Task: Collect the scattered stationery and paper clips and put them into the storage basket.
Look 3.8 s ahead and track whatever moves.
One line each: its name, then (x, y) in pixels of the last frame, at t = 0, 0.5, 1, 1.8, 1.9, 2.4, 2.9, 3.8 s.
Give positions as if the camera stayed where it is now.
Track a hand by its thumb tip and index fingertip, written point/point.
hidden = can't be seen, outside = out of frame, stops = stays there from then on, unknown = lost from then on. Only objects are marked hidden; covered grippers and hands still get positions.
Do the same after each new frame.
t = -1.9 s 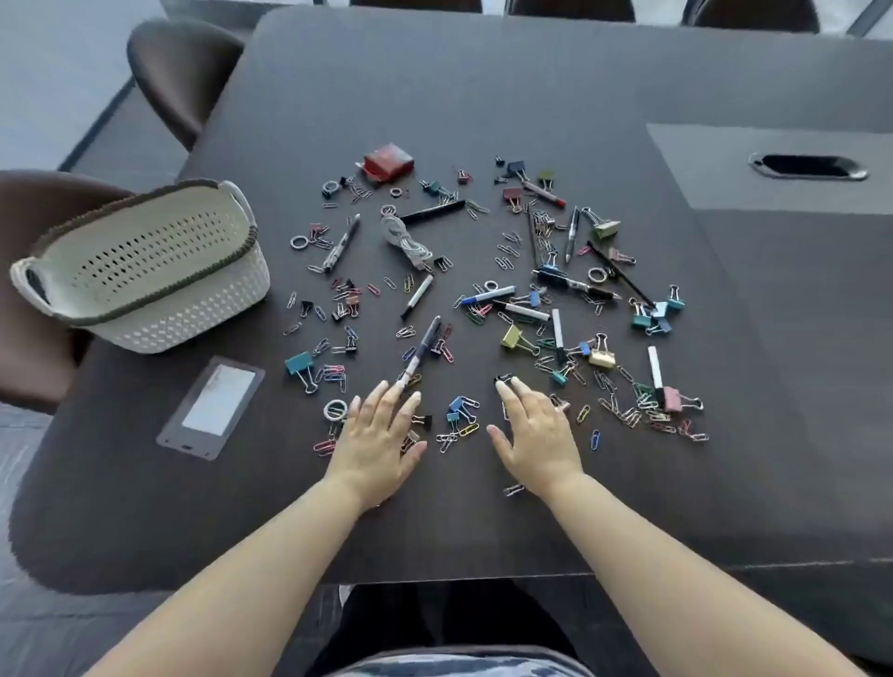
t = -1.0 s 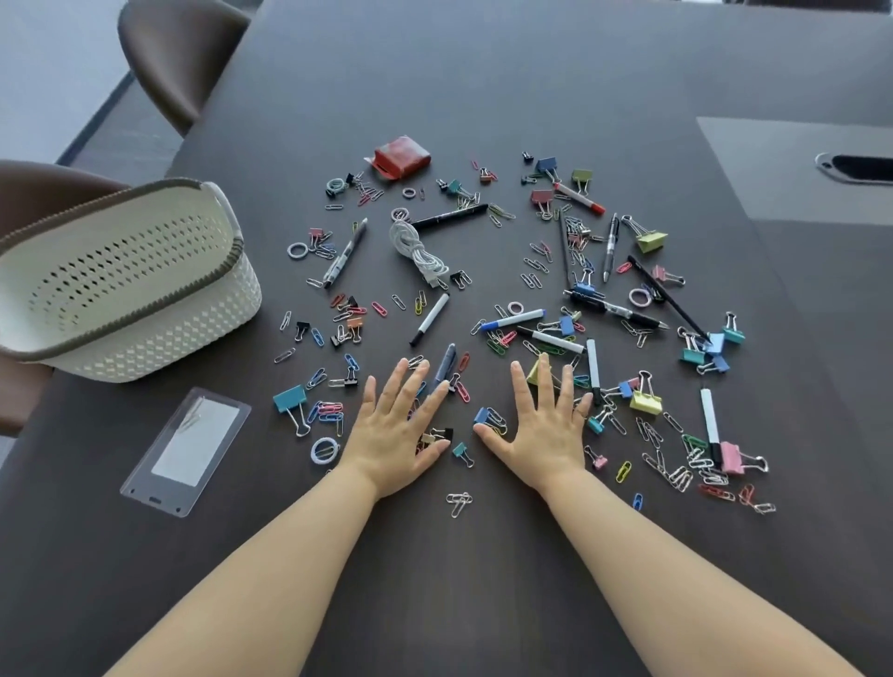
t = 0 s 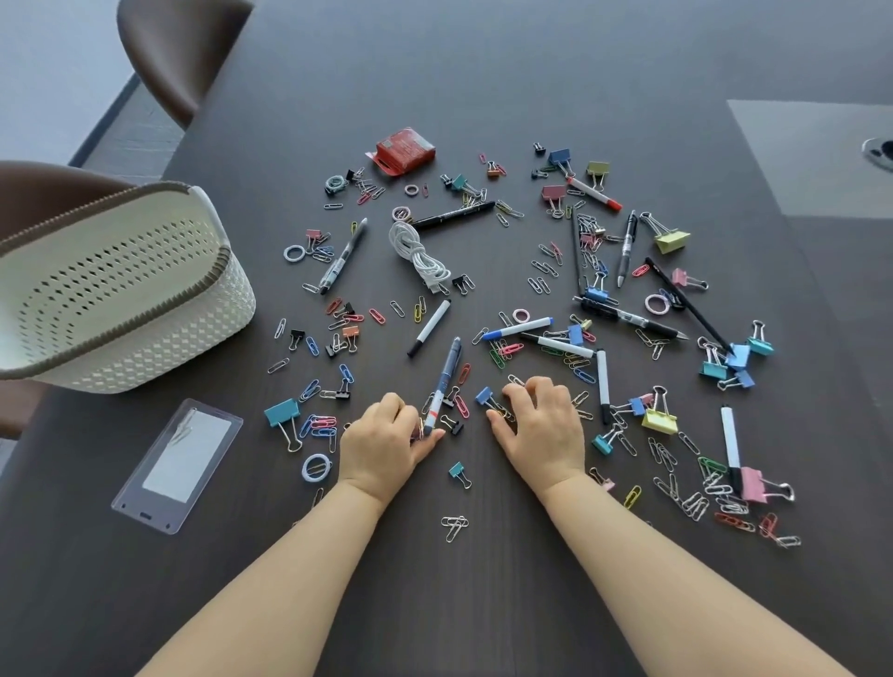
clear ID card holder: (179, 465) (179, 465) (179, 465) (179, 465) (179, 465) (179, 465) (179, 465) (225, 425)
small blue binder clip: (484, 396) (484, 412) (397, 356) (205, 233) (188, 227) (165, 267) (146, 303) (146, 303)
left hand: (438, 423)/(405, 433) (424, 408)/(400, 436) (370, 401)/(353, 438) (101, 245)/(106, 221) (84, 241)/(96, 224) (9, 293)/(34, 304) (141, 440)/(142, 428) (202, 418)/(209, 382)
right hand: (495, 416)/(514, 398) (500, 400)/(511, 417) (476, 412)/(490, 408) (120, 221)/(148, 228) (100, 215)/(129, 222) (131, 249)/(122, 250) (241, 331)/(237, 332) (327, 411)/(315, 389)

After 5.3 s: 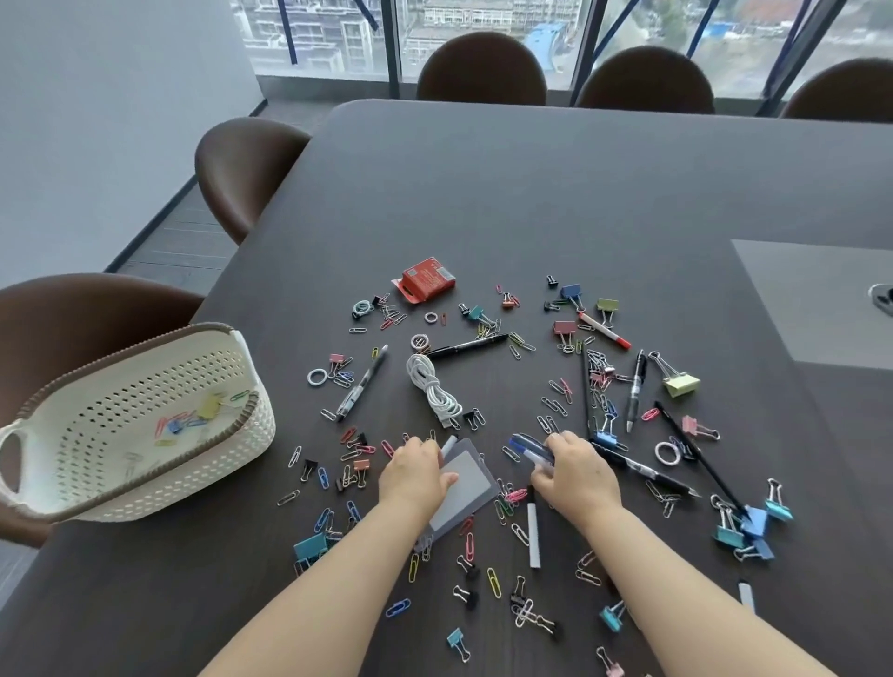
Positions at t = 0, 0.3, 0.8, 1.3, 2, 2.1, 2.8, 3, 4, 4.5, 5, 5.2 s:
clear ID card holder: (460, 489) (460, 483) (432, 489) (368, 444) (375, 421) (375, 419) (514, 464) (559, 516) (550, 587) (600, 533) (606, 506) (597, 515)
blue-grey gel pen: (530, 445) (532, 452) (524, 467) (453, 467) (446, 330) (448, 333) (678, 413) (737, 466) (774, 586) (777, 496) (743, 431) (716, 430)
white marker with blue cap: (530, 455) (534, 462) (527, 477) (460, 481) (452, 346) (452, 346) (666, 423) (728, 477) (759, 594) (764, 508) (730, 442) (708, 441)
white marker with black cap: (446, 448) (452, 462) (461, 487) hidden hidden hidden hidden hidden hidden hidden hidden hidden
white marker with black cap: (746, 597) (746, 597) (746, 597) (746, 597) (746, 597) (746, 597) (746, 597) (746, 597) outside hidden hidden hidden
grey gel pen: (361, 382) (361, 382) (361, 382) (365, 377) (372, 364) (370, 362) (528, 394) (591, 454) (605, 510) (622, 442) (626, 442) (634, 454)
solid black pen: (467, 345) (467, 345) (467, 345) (467, 345) (442, 351) (442, 355) hidden hidden hidden hidden hidden hidden
black pencil: (700, 458) (700, 458) (700, 458) (700, 458) (700, 458) (700, 458) (700, 458) (700, 458) (700, 458) (700, 458) (686, 429) (680, 424)
left hand: (455, 466)/(437, 453) (448, 465)/(427, 452) (428, 464)/(414, 466) (347, 402)/(343, 419) (360, 369)/(352, 376) (359, 368)/(351, 377) (528, 399)/(507, 412) (593, 459)/(564, 460) (603, 522)/(586, 508) (631, 456)/(608, 461) (644, 456)/(628, 435) (639, 466)/(623, 450)
right hand: (539, 460)/(545, 455) (539, 472)/(548, 463) (530, 491)/(539, 493) (468, 482)/(474, 469) (456, 354)/(460, 335) (460, 354)/(467, 342) (657, 438)/(677, 436) (731, 501)/(740, 497) (734, 606)/(768, 622) (752, 520)/(763, 525) (702, 451)/(724, 455) (690, 450)/(705, 445)

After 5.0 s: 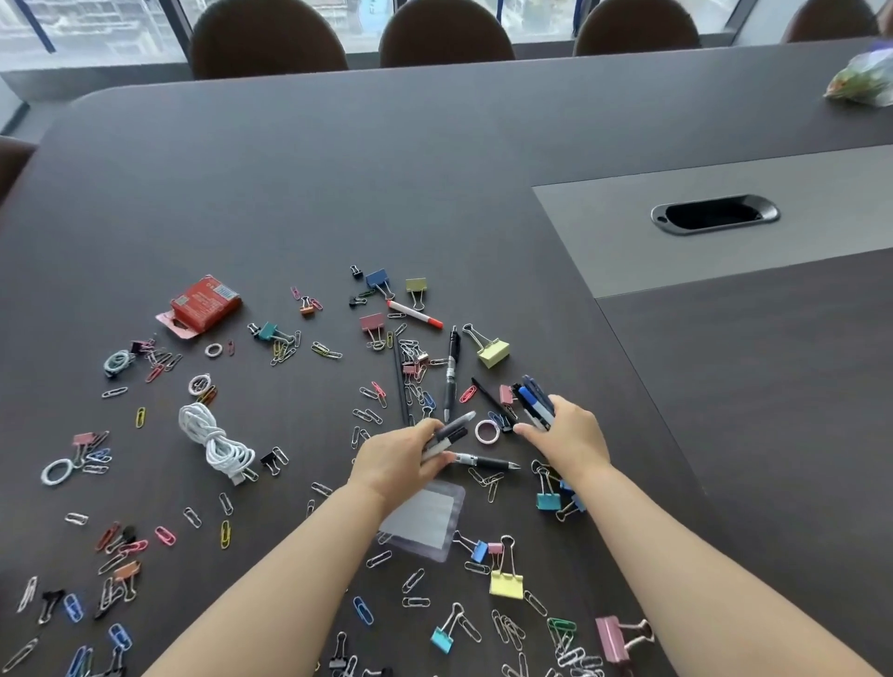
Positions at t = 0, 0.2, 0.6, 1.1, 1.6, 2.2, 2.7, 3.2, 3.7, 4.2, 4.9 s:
clear ID card holder: (423, 516) (423, 522) (390, 491) (366, 450) (408, 432) (382, 421) (349, 402) (303, 420) outside outside outside
blue-grey gel pen: (539, 394) (519, 398) hidden hidden hidden hidden hidden hidden hidden hidden hidden
white marker with blue cap: (534, 405) (519, 408) (514, 373) (453, 352) (489, 349) (453, 344) (428, 297) (423, 316) (178, 394) outside outside
grey gel pen: (452, 429) (465, 436) (417, 403) (404, 382) (393, 364) (362, 360) (339, 343) (310, 356) outside outside hidden
black and clear gel pen: (481, 462) (481, 463) (434, 395) (374, 378) (401, 366) (371, 357) (350, 343) (323, 353) outside outside hidden
black and clear gel pen: (452, 373) (452, 373) (452, 373) (460, 403) (467, 343) (430, 345) (414, 289) (409, 312) (145, 387) outside outside
black pencil: (495, 403) (493, 398) (520, 424) (510, 414) (500, 405) hidden hidden hidden (206, 479) outside outside
black pencil: (400, 381) (400, 381) (400, 381) (400, 381) hidden hidden (342, 323) (314, 330) outside outside hidden
white marker with red cap: (416, 314) (416, 314) (416, 314) (416, 314) (416, 314) (416, 314) (407, 310) (414, 326) (170, 416) outside outside
left hand: (455, 447)/(442, 427) (458, 456)/(443, 442) (409, 417)/(393, 424) (372, 390)/(367, 395) (407, 381)/(380, 391) (370, 375)/(361, 390) (349, 360)/(344, 377) (322, 372)/(311, 392) outside outside outside
right hand: (514, 420)/(537, 417) (506, 422)/(522, 410) (506, 392)/(515, 397) (446, 373)/(464, 371) (478, 372)/(484, 378) (439, 368)/(460, 360) (425, 317)/(438, 316) (416, 334)/(427, 339) (173, 434)/(186, 446) outside outside

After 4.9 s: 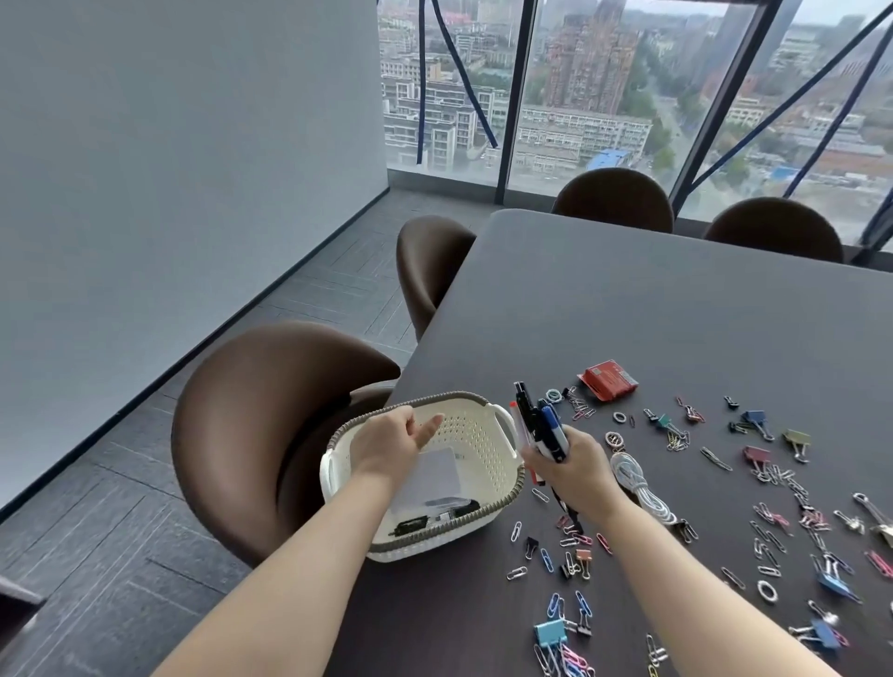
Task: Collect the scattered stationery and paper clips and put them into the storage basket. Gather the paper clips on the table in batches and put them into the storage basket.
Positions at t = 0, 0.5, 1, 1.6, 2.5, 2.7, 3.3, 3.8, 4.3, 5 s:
white marker with blue cap: (554, 429) (451, 419) hidden hidden hidden hidden hidden hidden hidden hidden
black and clear gel pen: (530, 410) (426, 414) hidden hidden hidden hidden hidden hidden hidden hidden
black pencil: (561, 498) (472, 484) (396, 473) hidden hidden hidden hidden hidden hidden hidden
white marker with red cap: (525, 436) (423, 420) (423, 453) (423, 489) stops
large teal binder clip: (551, 632) (551, 632) (551, 632) (551, 632) (677, 663) outside (729, 649) hidden hidden hidden
left hand: (439, 412)/(408, 440) (362, 464)/(350, 455) (349, 467)/(324, 443) (518, 572)/(520, 547) outside/(701, 668) outside outside/(744, 632) outside/(740, 625) (764, 661)/(752, 646) (723, 660)/(722, 659)
right hand: (526, 450)/(545, 462) (442, 443)/(452, 439) (404, 475)/(409, 429) (620, 542)/(617, 539) outside outside outside outside/(852, 673) outside (827, 673)/(817, 671)

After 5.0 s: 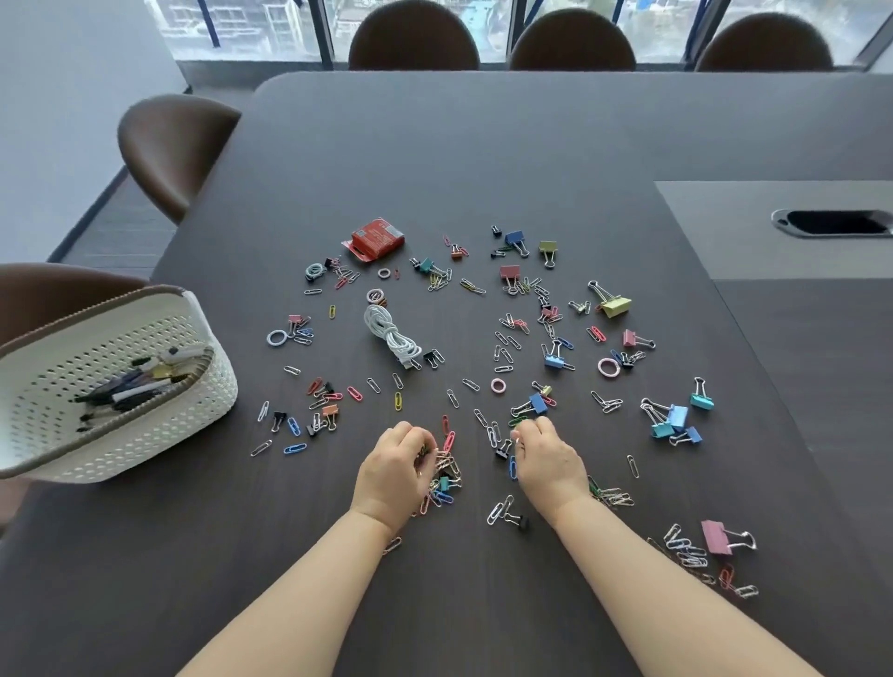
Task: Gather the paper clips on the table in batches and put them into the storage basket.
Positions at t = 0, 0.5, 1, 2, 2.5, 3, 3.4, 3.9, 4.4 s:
coiled white cable: (392, 336) (392, 336) (392, 336) (392, 336) (392, 336) (392, 336) (392, 336) (377, 319) (314, 287)
left hand: (430, 452)/(428, 451) (125, 354)/(118, 348) (125, 357)/(134, 352) outside (113, 531)/(133, 510) (226, 470)/(210, 423) (268, 439)/(267, 398) (322, 337)/(307, 308) (295, 435)/(303, 404)
right hand: (519, 431)/(522, 432) (303, 361)/(315, 378) (187, 334)/(205, 354) (110, 345)/(113, 358) (219, 421)/(230, 382) (300, 454)/(318, 403) (330, 418)/(331, 391) (376, 336)/(376, 300) (307, 300)/(308, 259)

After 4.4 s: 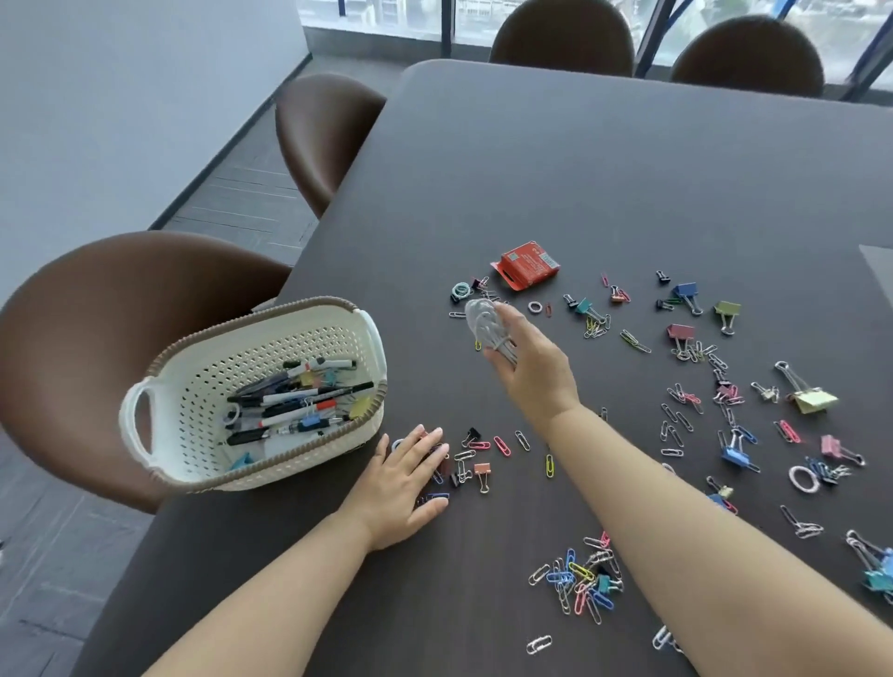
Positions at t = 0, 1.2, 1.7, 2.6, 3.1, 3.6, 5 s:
coiled white cable: (490, 328) (321, 399) stops
left hand: (449, 492)/(444, 445) (484, 516)/(465, 433) (498, 423)/(488, 409) (486, 436)/(453, 455) (296, 384)/(281, 379) (231, 406)/(228, 410) (618, 629)/(593, 516)
right hand: (488, 347)/(496, 301) (526, 497)/(584, 432) (537, 411)/(551, 398) (541, 410)/(573, 446) (297, 334)/(336, 368) (298, 359)/(307, 369) (667, 630)/(739, 592)

